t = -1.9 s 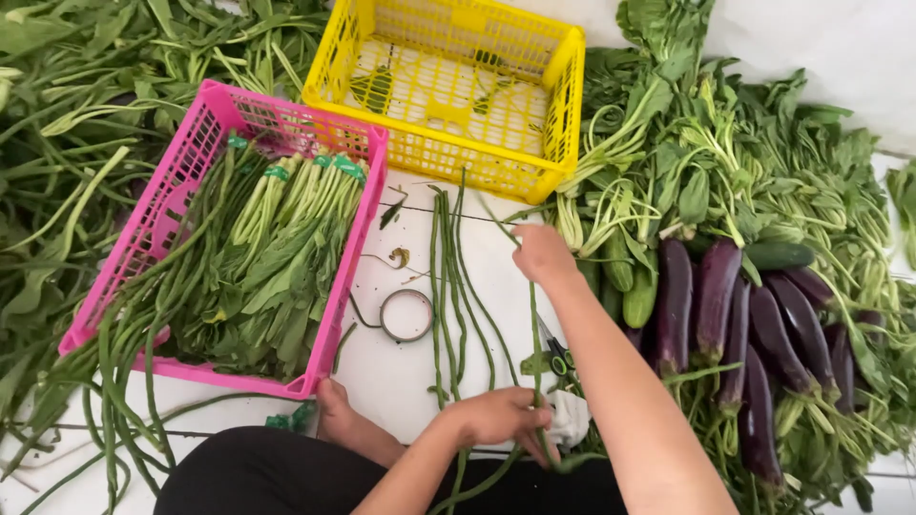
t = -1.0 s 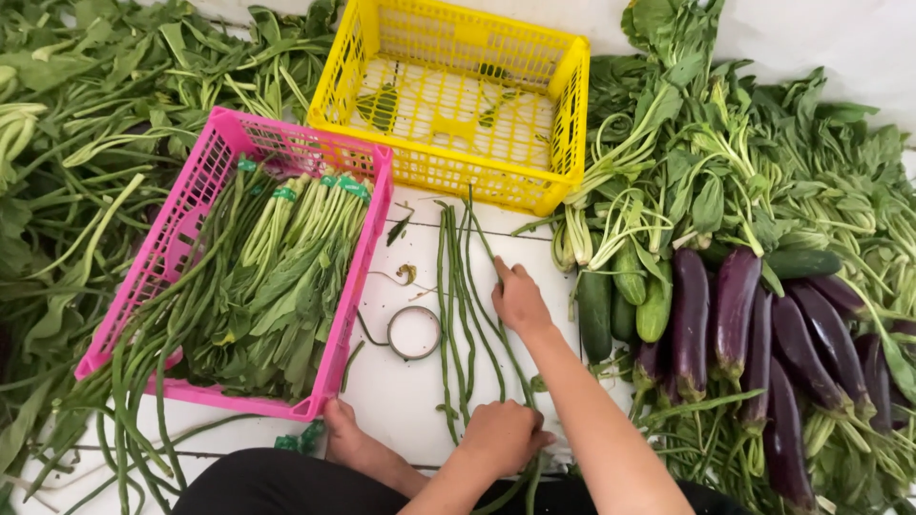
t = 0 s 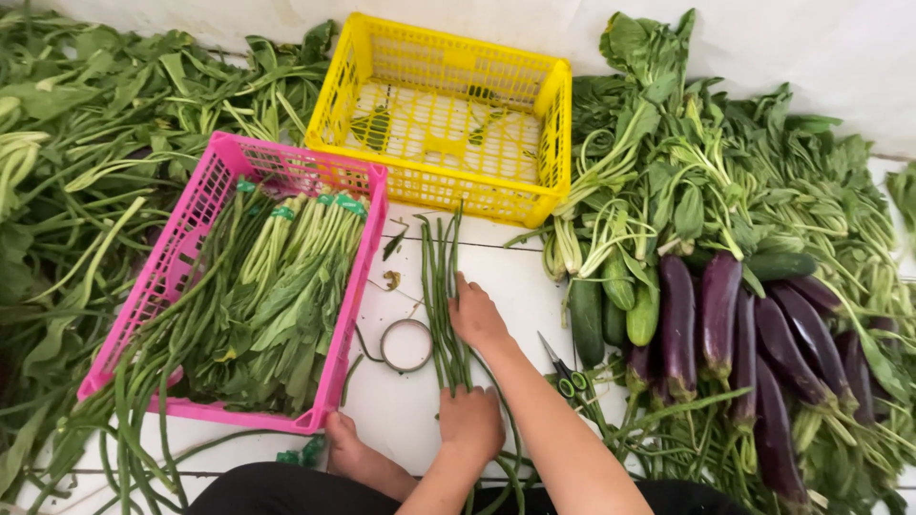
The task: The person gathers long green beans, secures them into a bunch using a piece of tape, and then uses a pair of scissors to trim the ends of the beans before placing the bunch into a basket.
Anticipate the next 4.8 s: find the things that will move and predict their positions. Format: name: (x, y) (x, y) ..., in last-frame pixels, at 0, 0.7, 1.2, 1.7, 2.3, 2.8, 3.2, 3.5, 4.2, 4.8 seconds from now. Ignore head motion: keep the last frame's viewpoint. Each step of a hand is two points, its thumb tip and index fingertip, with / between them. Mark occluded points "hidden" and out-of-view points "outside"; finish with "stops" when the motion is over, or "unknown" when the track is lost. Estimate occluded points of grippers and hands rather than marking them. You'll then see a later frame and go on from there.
bunch of long green beans: (448, 332) (450, 337) (450, 337) (450, 337) (450, 337) (450, 337) (450, 337) (461, 333) stops
long green bean: hidden hidden hidden hidden (556, 424) (546, 374) (513, 354) (494, 342) stops
left hand: (492, 416)/(490, 401) (510, 412)/(512, 407) (505, 412)/(510, 407) (514, 408)/(516, 404) (562, 481)/(597, 424) (560, 458)/(566, 468) (539, 443)/(531, 455) (534, 412)/(514, 430) (527, 409)/(516, 425) (527, 414)/(516, 430)
right hand: (453, 298)/(460, 272) (578, 368)/(572, 365) (726, 489)/(729, 494) (767, 506)/(753, 499) (538, 370)/(541, 334) (523, 217)/(528, 202) (484, 258)/(489, 250) (471, 254)/(475, 245) (457, 251)/(478, 240) (461, 260)/(480, 240)

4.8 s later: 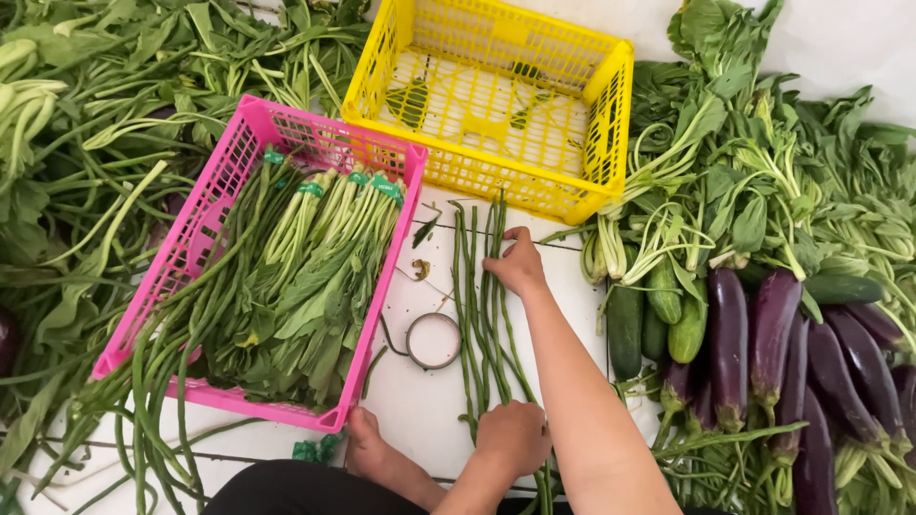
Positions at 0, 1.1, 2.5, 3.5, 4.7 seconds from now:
long green bean: hidden hidden hidden (765, 495) (549, 335)
left hand: (541, 429)/(530, 445) (555, 416)/(546, 419) (573, 428)/(555, 449) (577, 446)/(569, 446) (592, 441)/(582, 463)
right hand: (484, 260)/(506, 240) (627, 385)/(627, 372) outside (754, 447)/(750, 438) (519, 234)/(521, 226)

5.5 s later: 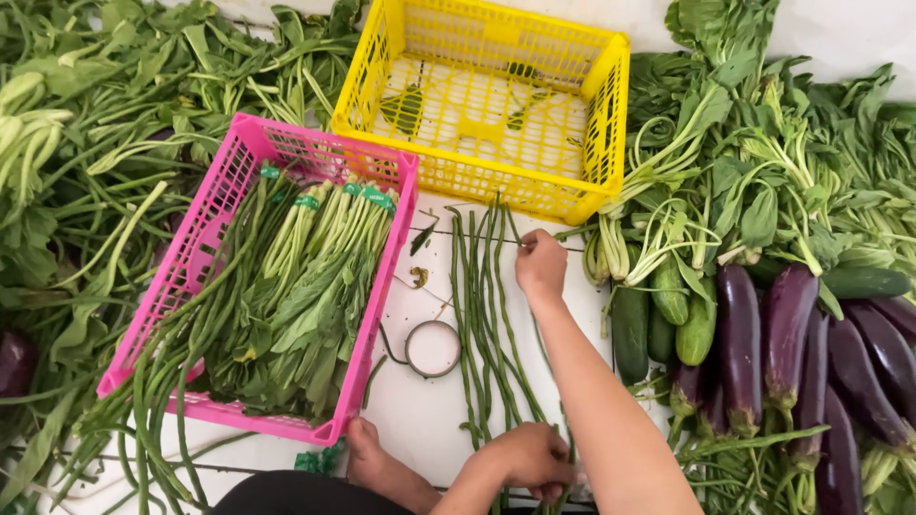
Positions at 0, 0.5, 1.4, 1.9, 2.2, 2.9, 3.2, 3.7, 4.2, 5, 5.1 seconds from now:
bunch of long green beans: (487, 340) (495, 346) (476, 340) (476, 340) (476, 340) (476, 340) (476, 340) (476, 340) (476, 340) (495, 324) (497, 324)
long green bean: (545, 358) (524, 357) (539, 346) (539, 346) (539, 346) (539, 346) (539, 346) (539, 346) (539, 346) hidden hidden
long green bean: hidden hidden hidden hidden hidden (804, 512) (619, 458) (564, 376) (547, 344) (558, 341) (559, 340)
left hand: (576, 476)/(559, 484) (574, 462)/(558, 478) (566, 424)/(561, 423) (575, 430)/(561, 442) (578, 432)/(565, 446) (581, 437)/(571, 439) (594, 491)/(598, 434) (591, 473)/(591, 462) (575, 428)/(565, 435) (561, 424)/(549, 427) (560, 423)/(544, 422)
right hand: (526, 247)/(521, 242) (498, 246)/(518, 246) (625, 334)/(614, 332) outside outside (815, 464)/(805, 449) (584, 420)/(582, 380) (533, 240)/(538, 223) (525, 238)/(528, 234) (526, 229)/(525, 225) (533, 228)/(530, 223)

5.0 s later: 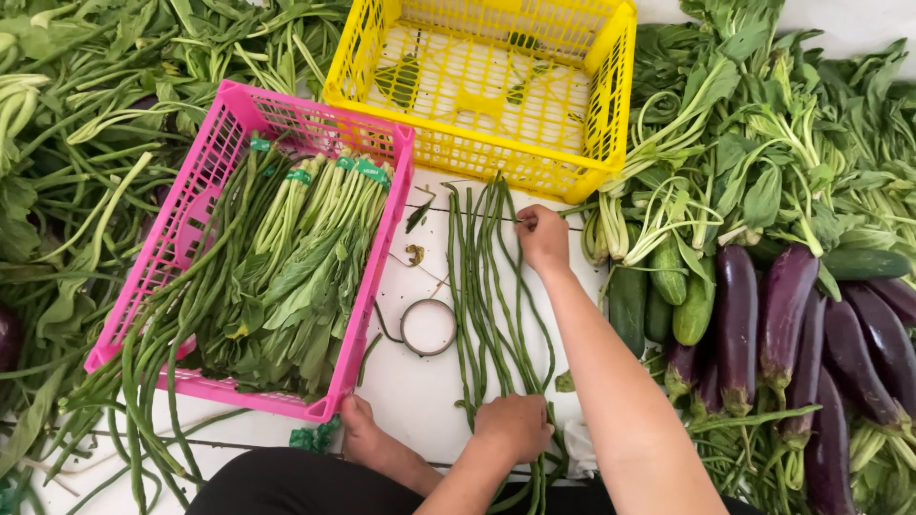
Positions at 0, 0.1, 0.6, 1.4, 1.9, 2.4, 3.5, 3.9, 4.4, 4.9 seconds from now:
left hand: (548, 427)/(536, 429) (547, 425)/(531, 423) (531, 423)/(524, 435) (528, 419)/(523, 431) (539, 405)/(524, 420) (545, 412)/(528, 429) (546, 402)/(527, 409) (550, 390)/(534, 394) (536, 425)/(515, 452) (425, 448)/(401, 483)
right hand: (518, 222)/(517, 217) (525, 221)/(522, 215) (524, 252)/(521, 217) (510, 247)/(515, 241) (485, 254)/(516, 235) (483, 257)/(518, 235) (547, 298)/(556, 270) (739, 454)/(737, 432) outside outside

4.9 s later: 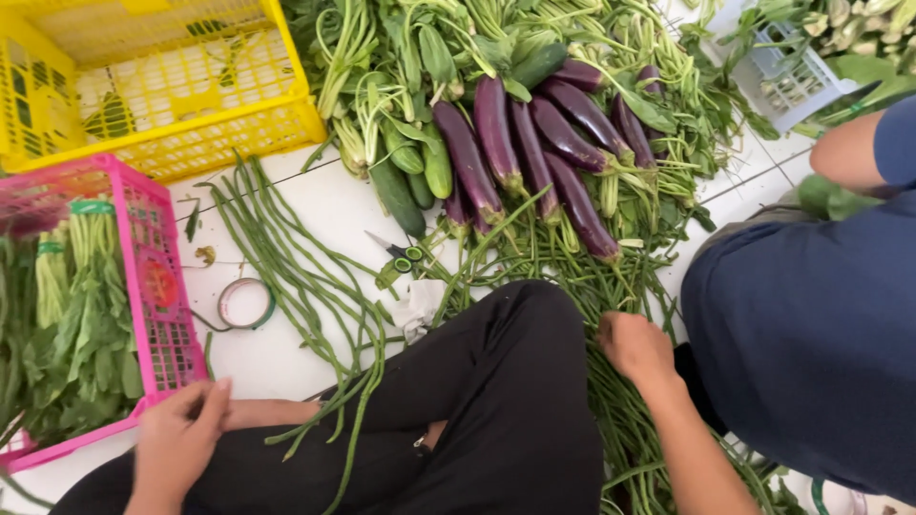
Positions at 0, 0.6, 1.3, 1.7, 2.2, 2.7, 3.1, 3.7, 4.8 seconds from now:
long green bean: hidden (441, 236) (326, 229) (300, 239) (309, 240) (292, 258) stops
left hand: (226, 384)/(224, 421) (261, 366)/(256, 395) (259, 341)/(249, 369) (256, 339)/(247, 349) (255, 340)/(254, 339) (248, 358)/(250, 353) (257, 370)/(256, 364) (247, 367)/(248, 362) (262, 366)/(263, 338)
right hand: (603, 335)/(605, 339) (479, 246)/(469, 238) (294, 193)/(288, 189) (270, 193)/(285, 196) (290, 192)/(306, 197) (326, 235)/(337, 242) (358, 285)/(359, 276) (362, 290)/(359, 286) (342, 290)/(336, 295)

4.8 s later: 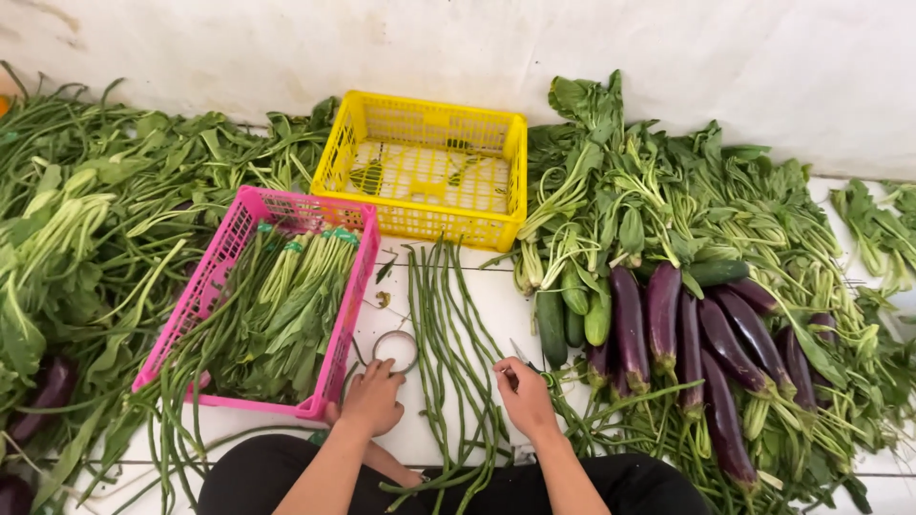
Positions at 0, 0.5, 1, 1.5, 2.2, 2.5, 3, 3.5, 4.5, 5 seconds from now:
roll of green tape: (395, 352) (424, 358) (453, 361) (451, 360) (446, 356) stops
left hand: (394, 403)/(402, 378) (429, 384)/(424, 374) (457, 391)/(455, 373) (451, 384)/(459, 362) stops
right hand: (500, 374)/(491, 374) (485, 374)/(482, 355) (463, 375)/(460, 343) (456, 372)/(462, 353) (458, 368)/(463, 359) stops

